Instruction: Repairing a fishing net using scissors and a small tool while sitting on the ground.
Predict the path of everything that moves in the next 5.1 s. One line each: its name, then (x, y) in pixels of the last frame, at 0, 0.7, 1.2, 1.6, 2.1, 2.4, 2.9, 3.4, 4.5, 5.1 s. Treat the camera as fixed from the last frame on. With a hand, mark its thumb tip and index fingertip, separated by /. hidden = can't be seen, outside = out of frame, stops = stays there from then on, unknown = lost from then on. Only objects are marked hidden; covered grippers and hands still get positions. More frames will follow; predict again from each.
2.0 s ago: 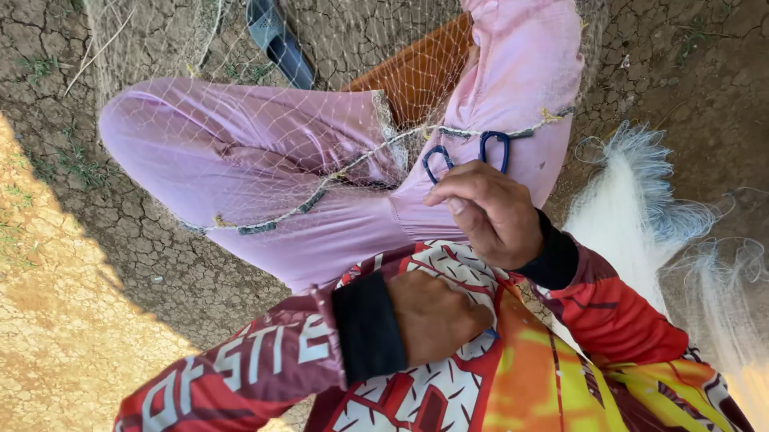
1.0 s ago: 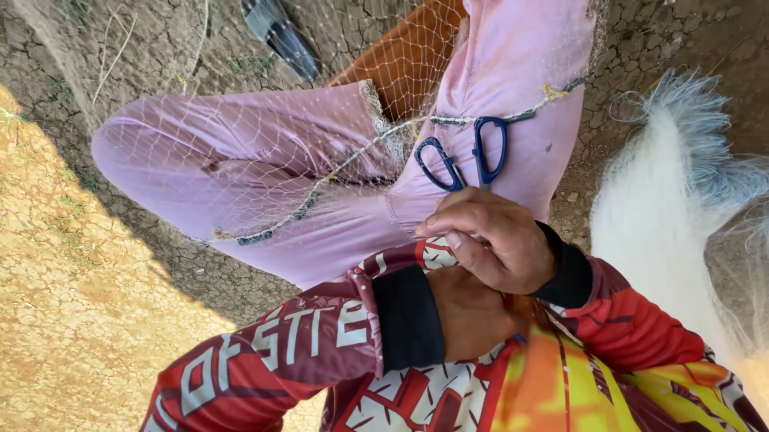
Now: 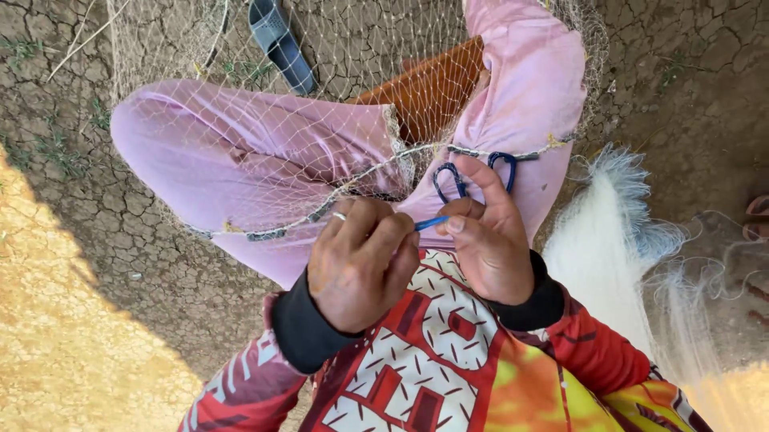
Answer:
blue netting needle: (421, 226) (414, 229) (421, 224) (234, 326) (312, 398) outside (333, 223) (325, 214) (404, 255) (345, 267)
fishing net with weighted rope: (348, 126) (349, 126) (357, 134) (350, 128) (343, 142) (354, 134) (358, 129) (361, 126) (367, 128) (359, 132)
left hand: (418, 232)/(415, 229) (398, 235)/(405, 228) (435, 239)/(445, 215) (229, 332)/(234, 322) (300, 402)/(327, 387) outside (382, 220)/(380, 207) (390, 211)/(390, 209) (423, 264)/(442, 248) (350, 285)/(348, 248)
right hand: (451, 225)/(464, 161) (448, 224)/(462, 163) (435, 228)/(471, 174) (435, 224)/(461, 184) (425, 232)/(430, 221) (425, 278)/(417, 279) (451, 253)/(447, 254) (454, 257)/(454, 259) (453, 260)/(451, 257) (431, 257)/(426, 256)

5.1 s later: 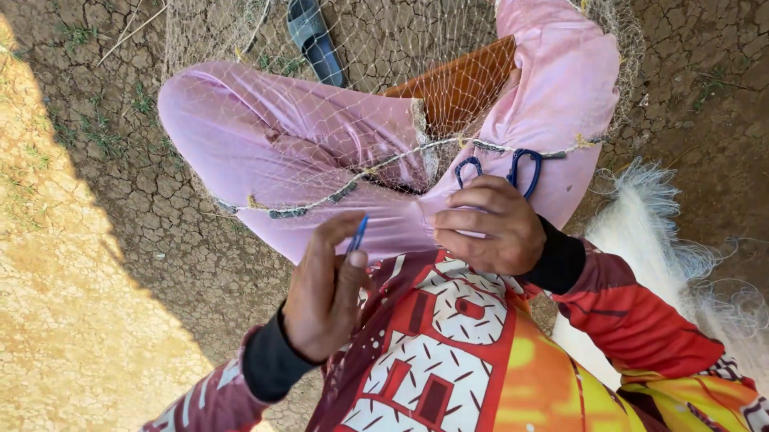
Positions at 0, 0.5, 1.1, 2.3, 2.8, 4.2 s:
blue netting needle: (357, 238) (453, 359) (402, 213) (431, 308) (460, 311) (498, 323)
fishing net with weighted rope: (379, 110) (363, 109) (357, 111) (375, 103) (391, 102) (400, 96)
left hand: (361, 254)/(361, 221) (427, 356)/(449, 347) (404, 214)/(393, 205) (406, 308)/(426, 287) (438, 299)/(435, 296) (462, 312)/(479, 300)
right hand: (441, 238)/(436, 236) (422, 215)/(433, 201) (449, 206)/(448, 215) (449, 235)/(432, 225) (470, 252)/(452, 230) (452, 214)/(459, 201)

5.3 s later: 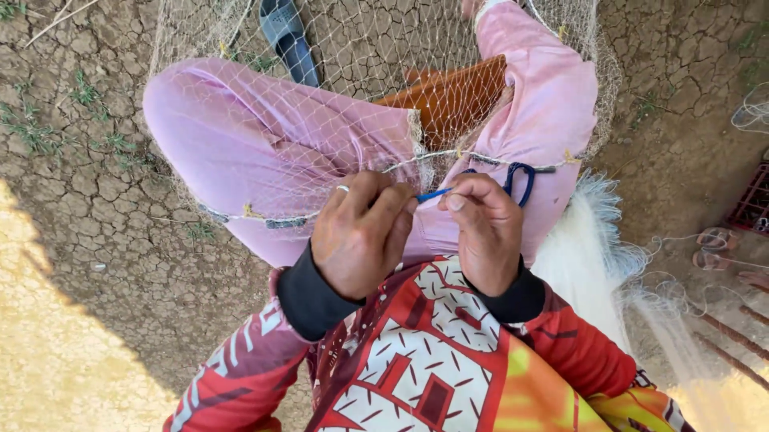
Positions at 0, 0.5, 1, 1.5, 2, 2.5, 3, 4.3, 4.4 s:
blue netting needle: (425, 197) (420, 198) (421, 192) (428, 189) (415, 231) (322, 271) (409, 342) (405, 279) (406, 280)
fishing net with weighted rope: (373, 114) (381, 105) (378, 104) (380, 99) (378, 108) (373, 115) (374, 113) (377, 119) (378, 118)
left hand: (412, 203)/(413, 194) (410, 206)/(409, 195) (415, 198)/(411, 188) (415, 201)/(420, 184) (436, 229)/(438, 199) (327, 283)/(324, 238) (377, 341)/(388, 336) (384, 290)/(389, 280) (380, 286)/(390, 275)
right hand: (450, 200)/(453, 199) (444, 199)/(449, 200) (442, 196)/(446, 199) (446, 189)/(447, 191) (425, 219)/(431, 192) (430, 202)/(435, 194) (411, 223)/(420, 220) (371, 265)/(356, 229) (393, 241)/(386, 215)

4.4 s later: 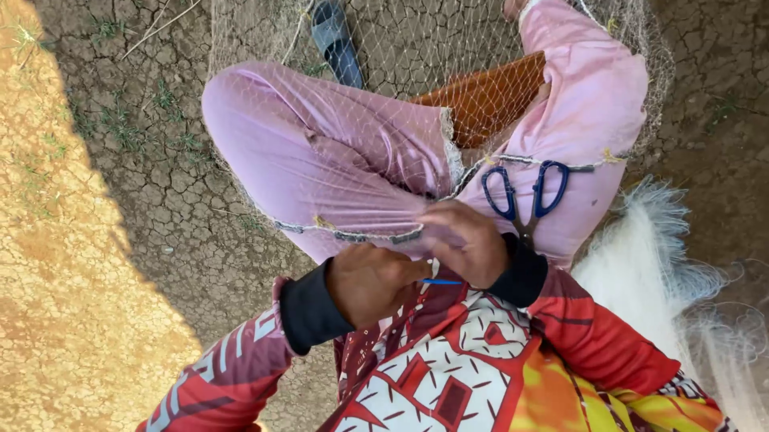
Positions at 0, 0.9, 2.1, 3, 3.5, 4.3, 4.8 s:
blue netting needle: (435, 282) (403, 177) (423, 171) (448, 237) (455, 239) (472, 293) (483, 303)
fishing net with weighted rope: (415, 126) (435, 120) (440, 112) (418, 124) (398, 125) (396, 127) (402, 124)
left hand: (409, 286)/(420, 277) (386, 189)/(402, 168) (445, 183)/(475, 160) (443, 244)/(450, 235) (462, 243)/(469, 232) (458, 290)/(461, 289) (460, 305)/(482, 298)
right hand: (423, 243)/(418, 218) (441, 184)/(431, 180) (438, 206)/(435, 196) (456, 200)/(450, 195) (471, 205)/(464, 200) (463, 201)/(464, 199) (461, 207)/(462, 195)

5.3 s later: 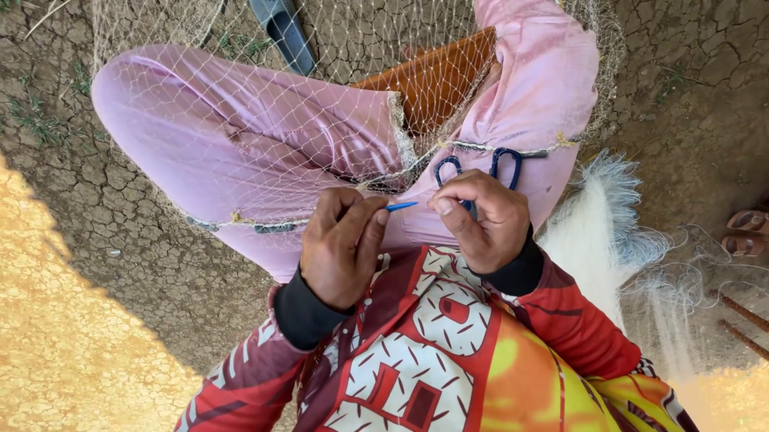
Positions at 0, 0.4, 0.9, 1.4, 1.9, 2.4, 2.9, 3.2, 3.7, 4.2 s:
blue netting needle: (394, 206) (403, 221) (402, 214) (432, 215) (394, 215) (361, 235) (378, 205) (370, 200) (371, 213) (363, 216)
fishing net with weighted rope: (346, 110) (360, 109) (358, 110) (369, 105) (395, 101) (405, 97) (420, 90) (421, 91) (434, 93) (432, 97)
left hand: (385, 215)/(390, 198) (410, 224)/(399, 204) (396, 217)/(387, 203) (431, 224)/(428, 197) (386, 233)/(384, 209) (338, 221)/(355, 204) (404, 212)/(407, 199) (395, 197)/(402, 197) (391, 205)/(397, 205) (380, 209)/(391, 209)
right hand: (440, 196)/(437, 201) (439, 196)/(434, 208) (437, 199)/(432, 210) (421, 209)/(418, 207) (428, 195)/(423, 199) (437, 200)/(428, 196) (444, 206)/(431, 206) (454, 214)/(435, 208) (451, 211)/(436, 209) (450, 215)/(424, 211)

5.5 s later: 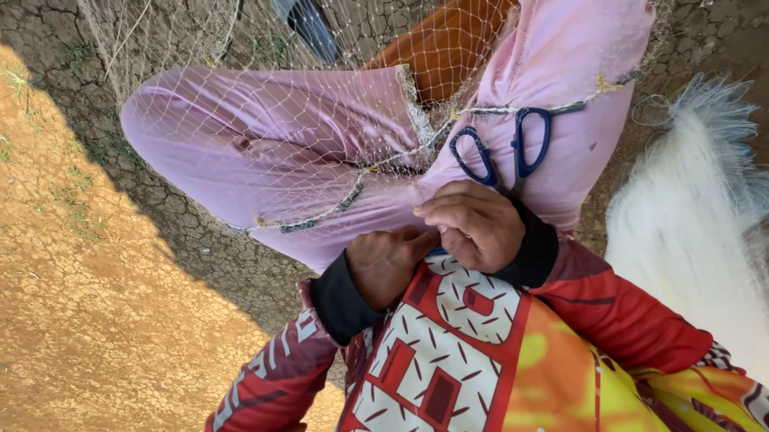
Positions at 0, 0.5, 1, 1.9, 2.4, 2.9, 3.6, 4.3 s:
blue netting needle: (435, 252) (447, 281) (462, 291) (398, 267) (367, 229) (388, 221) (350, 259) (376, 279)
fishing net with weighted rope: (367, 102) (355, 103) (351, 107) (336, 119) (323, 125) (325, 131) (304, 151) (311, 145)
left hand: (421, 249)/(435, 242) (434, 275)/(455, 264) (446, 288)/(472, 276) (394, 283)/(394, 218) (363, 238)/(368, 214) (389, 227)/(384, 204) (379, 245)/(361, 221) (388, 255)/(390, 234)
right hand: (441, 215)/(425, 218) (452, 197)/(435, 197) (435, 210)/(435, 200) (424, 213)/(438, 162) (424, 216)/(434, 154) (404, 219)/(428, 166) (400, 214)/(412, 197) (403, 209)/(411, 184)

